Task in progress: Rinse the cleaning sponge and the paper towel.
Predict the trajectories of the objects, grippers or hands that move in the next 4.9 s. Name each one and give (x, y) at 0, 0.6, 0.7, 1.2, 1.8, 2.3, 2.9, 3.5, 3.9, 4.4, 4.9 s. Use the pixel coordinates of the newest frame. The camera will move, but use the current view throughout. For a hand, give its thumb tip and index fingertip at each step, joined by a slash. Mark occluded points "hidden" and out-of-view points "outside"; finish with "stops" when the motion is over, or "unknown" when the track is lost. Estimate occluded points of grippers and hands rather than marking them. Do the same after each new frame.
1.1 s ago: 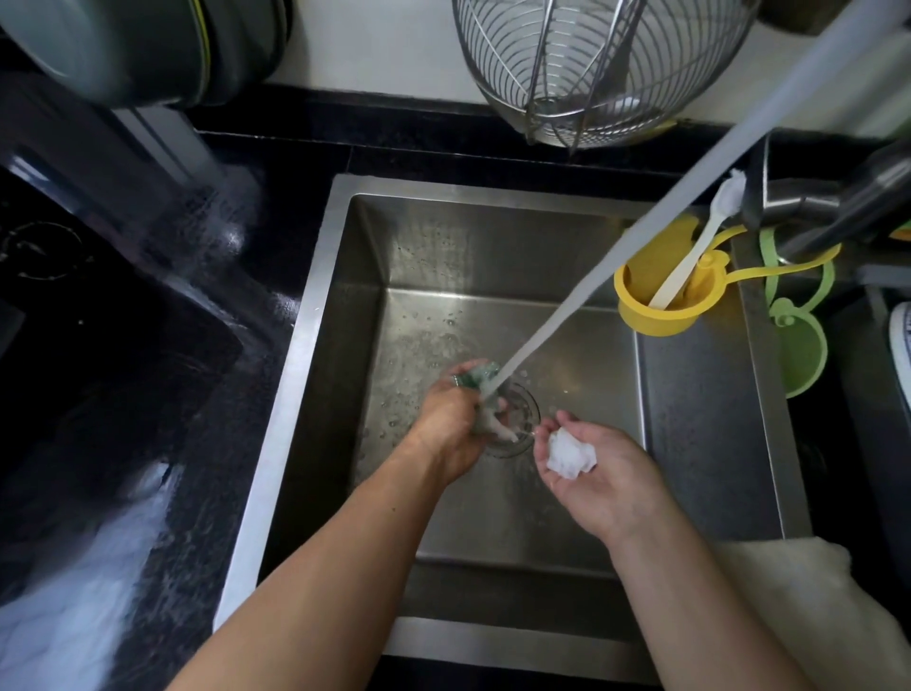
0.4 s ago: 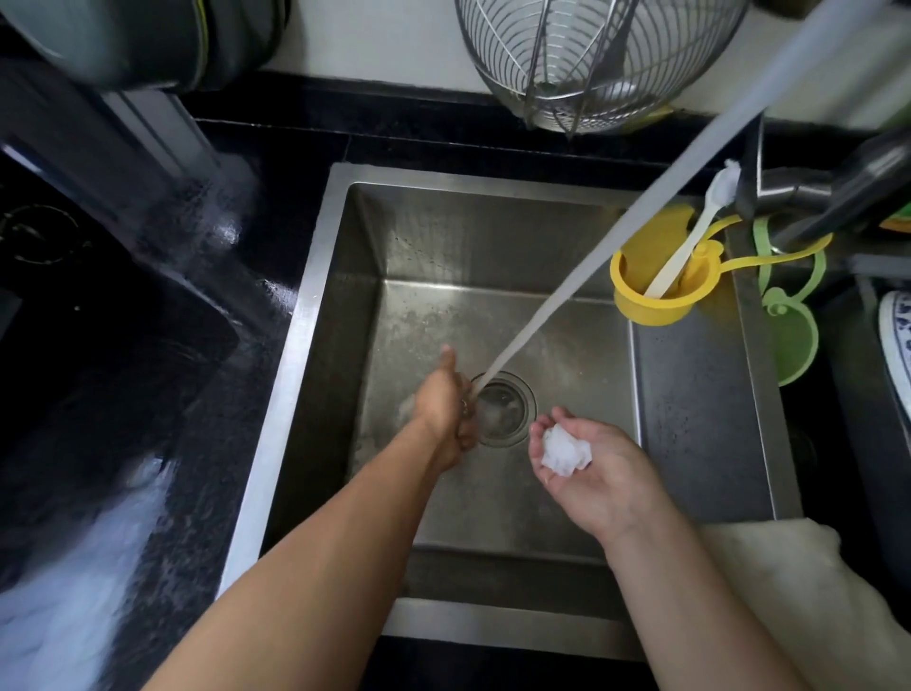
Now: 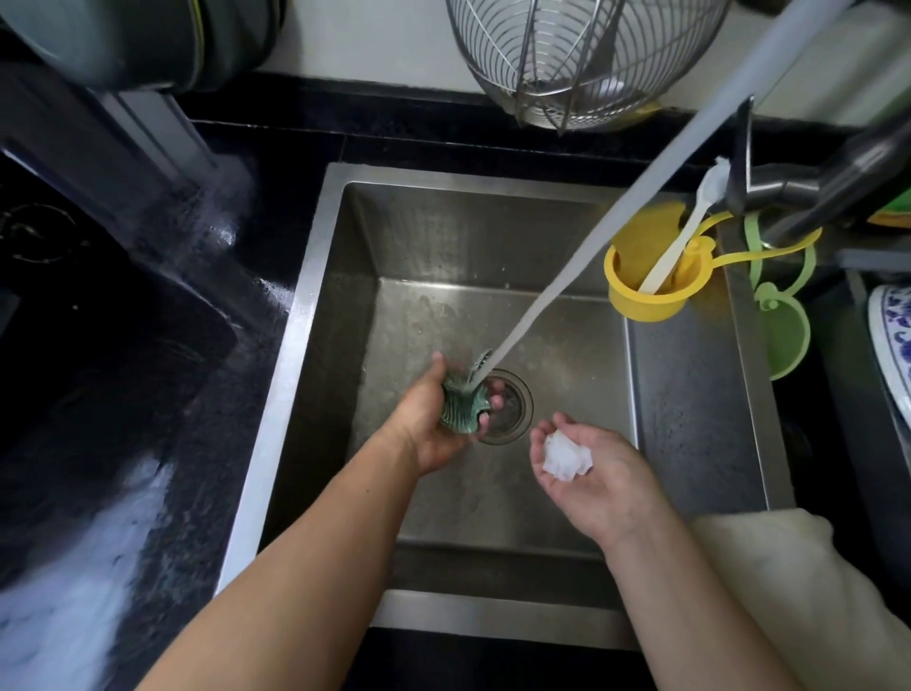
green scouring sponge cloth: (464, 399) (464, 392) (462, 388) (436, 403) (483, 386) (501, 383) hidden hidden hidden (522, 445) (905, 335)
white paper towel: (565, 456) (570, 460) (571, 460) (500, 390) (588, 339) (587, 353) (585, 370) (613, 402) (633, 426) (662, 459) outside
metal faucet lever: (742, 151) (742, 151) (742, 151) (742, 151) (742, 151) (762, 139) (768, 134) stops
left hand: (441, 358)/(493, 376) (438, 339)/(479, 350) (468, 373)/(460, 357) (436, 373)/(461, 373) (484, 346)/(503, 356) (495, 379)/(518, 361) (482, 370)/(472, 391) (507, 316)/(494, 339) (576, 238)/(540, 301) (505, 449)/(505, 415) (828, 329)/(827, 295)
right hand: (552, 423)/(543, 412) (557, 427)/(548, 417) (557, 426)/(549, 415) (513, 351)/(485, 355) (588, 352)/(574, 314) (742, 231)/(736, 169) (576, 382)/(561, 365) (587, 319)/(598, 356) (656, 227)/(676, 291) (628, 466)/(646, 450) outside

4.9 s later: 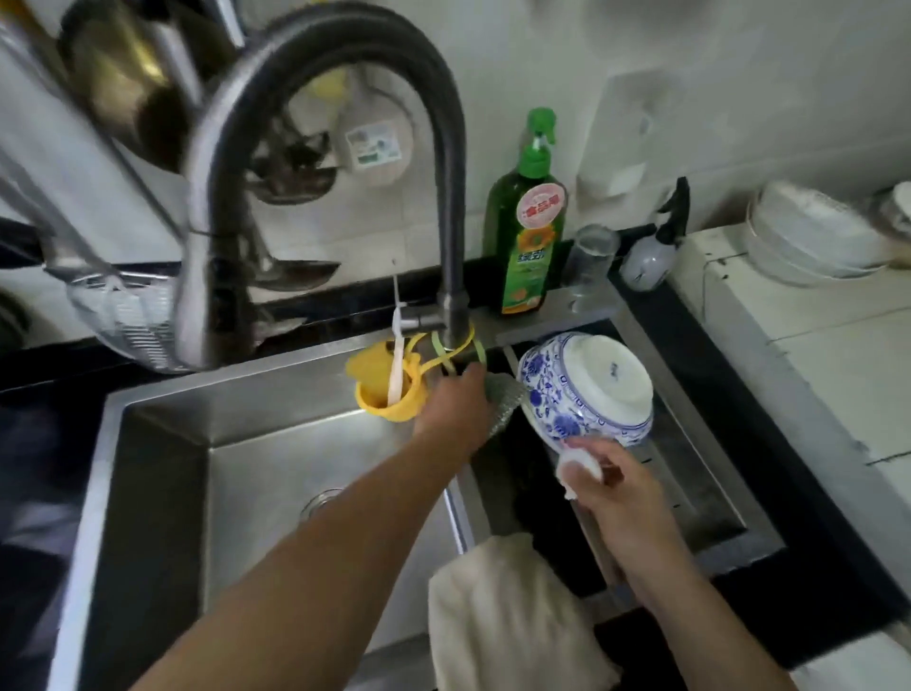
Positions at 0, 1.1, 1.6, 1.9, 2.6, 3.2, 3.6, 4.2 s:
white paper towel: (576, 467) (395, 494) (417, 506) (463, 527) (448, 610) (521, 574) (534, 631) (612, 485)
left hand: (478, 402)/(476, 377) (344, 495)/(382, 547) (332, 537)/(391, 521) (407, 524)/(438, 524) (320, 503)/(410, 523) (503, 635)/(511, 591) (402, 605)/(469, 605) (562, 481)/(557, 484)
right hand: (562, 467)/(561, 443) (435, 460)/(410, 459) (454, 451)/(403, 447) (463, 442)/(429, 462) (521, 401)/(525, 411) (510, 480)/(501, 496) (602, 508)/(606, 586) (635, 443)/(626, 431)

